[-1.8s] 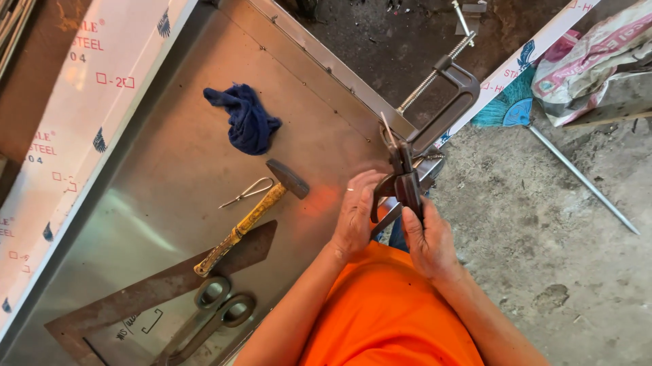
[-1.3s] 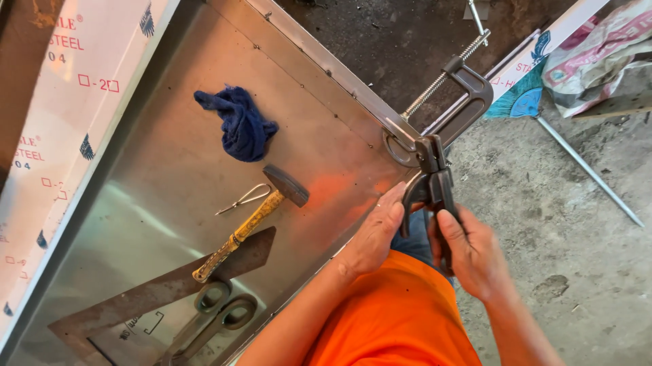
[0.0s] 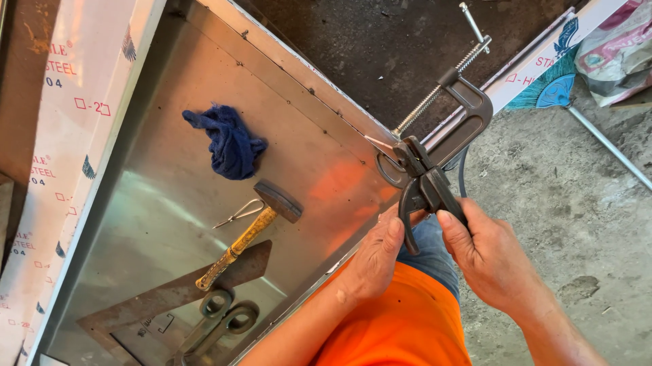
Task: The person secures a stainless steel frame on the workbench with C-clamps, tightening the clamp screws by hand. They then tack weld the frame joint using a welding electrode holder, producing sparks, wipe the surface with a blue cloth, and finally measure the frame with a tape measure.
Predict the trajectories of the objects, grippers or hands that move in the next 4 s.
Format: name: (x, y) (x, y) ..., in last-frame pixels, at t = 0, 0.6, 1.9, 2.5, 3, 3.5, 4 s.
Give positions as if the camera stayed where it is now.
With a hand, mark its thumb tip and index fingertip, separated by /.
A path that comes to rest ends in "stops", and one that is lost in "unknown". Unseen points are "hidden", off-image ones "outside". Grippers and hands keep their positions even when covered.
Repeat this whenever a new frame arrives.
left hand: (394, 220)/(432, 206) (395, 219)/(431, 205) (397, 224)/(432, 207) (395, 223)/(435, 204) (396, 224)/(431, 207) (402, 231)/(437, 212) (400, 229)/(434, 212)
right hand: (444, 216)/(444, 221) (442, 213)/(444, 218) (440, 214)/(457, 224) stops

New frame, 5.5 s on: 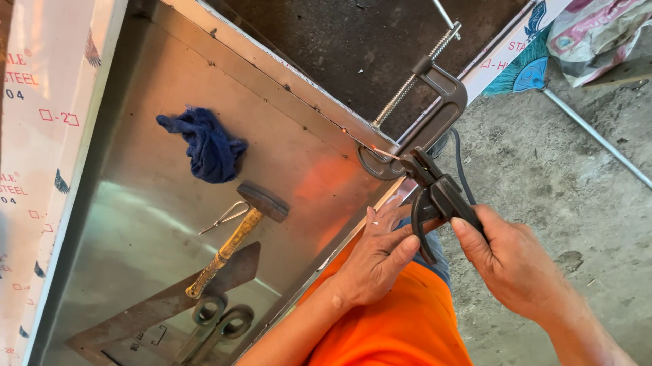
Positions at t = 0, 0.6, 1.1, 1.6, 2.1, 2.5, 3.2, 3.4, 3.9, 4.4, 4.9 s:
black welding electrode holder: (444, 195) (442, 197) (447, 209) (531, 242) (528, 257) (495, 255) (447, 226) (436, 207) (439, 201) (438, 211) (438, 211)
metal C-clamp: (436, 114) (436, 114) (436, 114) (459, 140) (414, 87) (412, 78) (438, 104) (443, 101) (448, 102) (464, 109) (406, 91)
left hand: (416, 243)/(439, 223) (414, 244)/(436, 224) (414, 253)/(432, 233) (421, 170)/(397, 163) (363, 107)/(353, 113) (363, 98)/(354, 95) (394, 119)/(376, 117) (397, 120)/(377, 118) (401, 124)/(376, 119) (410, 131)/(385, 121) (392, 111)/(369, 114)
right hand: (455, 222)/(468, 233) (452, 225)/(462, 232) (452, 232)/(459, 235) (504, 250)/(486, 253) (493, 258)/(477, 259) (464, 258)/(460, 264) (421, 223)/(430, 206) (408, 209)/(417, 189) (401, 202)/(411, 179) (469, 203)/(474, 190) outside/(433, 25)

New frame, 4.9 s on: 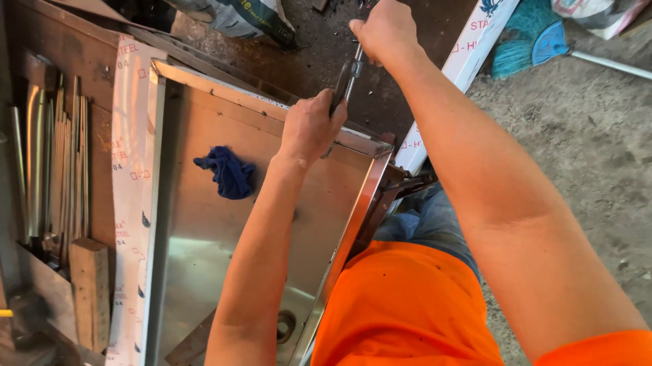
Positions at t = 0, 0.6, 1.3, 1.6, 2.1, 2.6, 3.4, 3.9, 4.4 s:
metal C-clamp: (344, 83) (340, 87) (326, 94) (334, 98) (338, 102) (348, 104) (348, 112) (347, 112) (365, 109)
left hand: (344, 103)/(331, 112) (332, 93)/(331, 92) (325, 97)/(319, 108) (335, 102)/(333, 95) (337, 103)/(337, 105) (347, 104)/(346, 107) (348, 108)/(346, 111) (348, 112)/(345, 115) (354, 117)/(346, 108)
right hand: (350, 18)/(371, 38) (343, 35)/(350, 27) (338, 41)/(345, 36) (336, 41)/(351, 38) (342, 47)/(356, 45) (355, 54)/(362, 54) (359, 57)/(357, 53) (346, 63)/(349, 55) (369, 41)/(373, 39)

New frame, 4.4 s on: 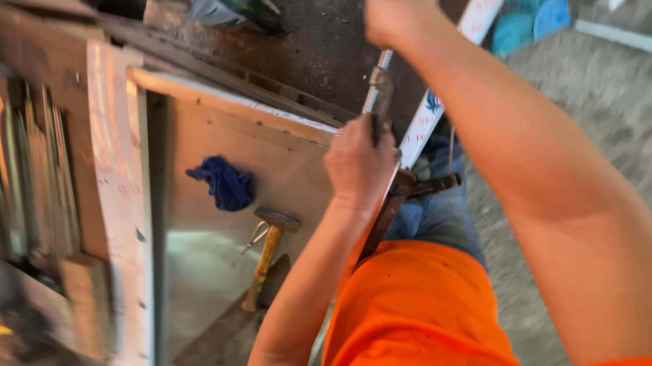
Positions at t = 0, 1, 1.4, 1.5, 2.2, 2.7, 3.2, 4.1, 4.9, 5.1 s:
black welding electrode holder: (432, 186) (432, 186) (432, 186) (432, 186) (432, 186) (432, 186) (432, 186) (490, 216) (422, 240) (423, 239)
metal C-clamp: (382, 102) (406, 80) (410, 78) (410, 79) (401, 88) (409, 120) stops
blue cloth: (225, 183) (225, 183) (225, 183) (225, 183) (225, 183) (223, 171) (363, 124) (287, 195) stops
left hand: (383, 128)/(374, 117) (420, 107)/(404, 80) (422, 106)/(405, 79) (423, 107)/(405, 79) (418, 108)/(404, 82) (239, 177)/(219, 169) (354, 140)/(353, 129) (388, 207)/(366, 195) (390, 263)/(395, 250) (390, 261)/(396, 249)
right hand: (388, 19)/(392, 16) (400, 33)/(413, 27) (401, 35)/(422, 20) (405, 30)/(418, 22) (417, 50)/(405, 31) (590, 78)/(591, 68) (469, 221)/(477, 196) (468, 230)/(472, 220) (422, 263)/(439, 246) (423, 261)/(439, 245)

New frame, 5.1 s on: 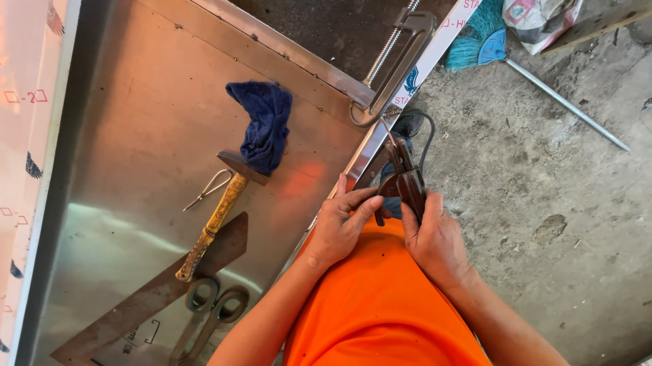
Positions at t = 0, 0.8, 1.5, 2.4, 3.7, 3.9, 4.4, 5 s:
black welding electrode holder: (409, 185) (409, 183) (409, 184) (395, 180) (384, 168) (387, 170) (409, 174) (491, 175)
blue cloth: (265, 123) (265, 123) (265, 123) (265, 123) (265, 123) (265, 123) (274, 112) (365, 73)
left hand: (376, 200)/(381, 192) (378, 199)/(385, 188) (377, 199)/(381, 190) (363, 200)/(374, 190) (351, 184)/(361, 179) (351, 188)/(360, 181) (285, 139)/(269, 112) (348, 104)/(364, 73)
right hand: (404, 208)/(422, 193) (403, 205)/(421, 190) (404, 207)/(421, 192) (393, 205)/(413, 171) (379, 192)/(392, 158) (381, 195)/(396, 163) (399, 195)/(413, 169) (469, 190)/(476, 189)

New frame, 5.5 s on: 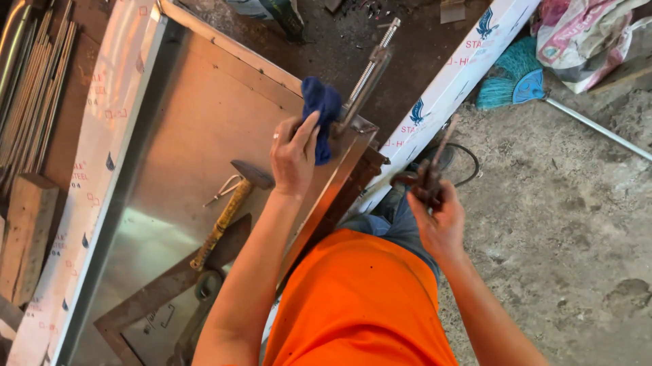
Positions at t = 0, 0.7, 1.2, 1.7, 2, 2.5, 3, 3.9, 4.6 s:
black welding electrode holder: (428, 188) (416, 183) (265, 257) (218, 289) (212, 288) (213, 279) stops
blue cloth: (321, 112) (276, 110) (245, 159) stops
hammer with yellow handle: (228, 213) (228, 213) (228, 213) (201, 216) (190, 190) (273, 147) (280, 143) (310, 165) (277, 143)
left hand: (315, 126)/(316, 110) (274, 126)/(271, 119) (306, 246)/(306, 243) (225, 268)/(235, 266) (221, 270)/(232, 263) (223, 262)/(234, 256) (221, 260)/(232, 255) (221, 260)/(234, 256) (223, 259)/(239, 255)
right hand: (412, 194)/(424, 190) (401, 196)/(408, 182) (267, 270)/(255, 252) (193, 208)/(206, 199) (181, 175)/(193, 165) (262, 159)/(255, 138) (268, 154)/(264, 134) (298, 172)/(293, 153) (262, 147)/(261, 133)

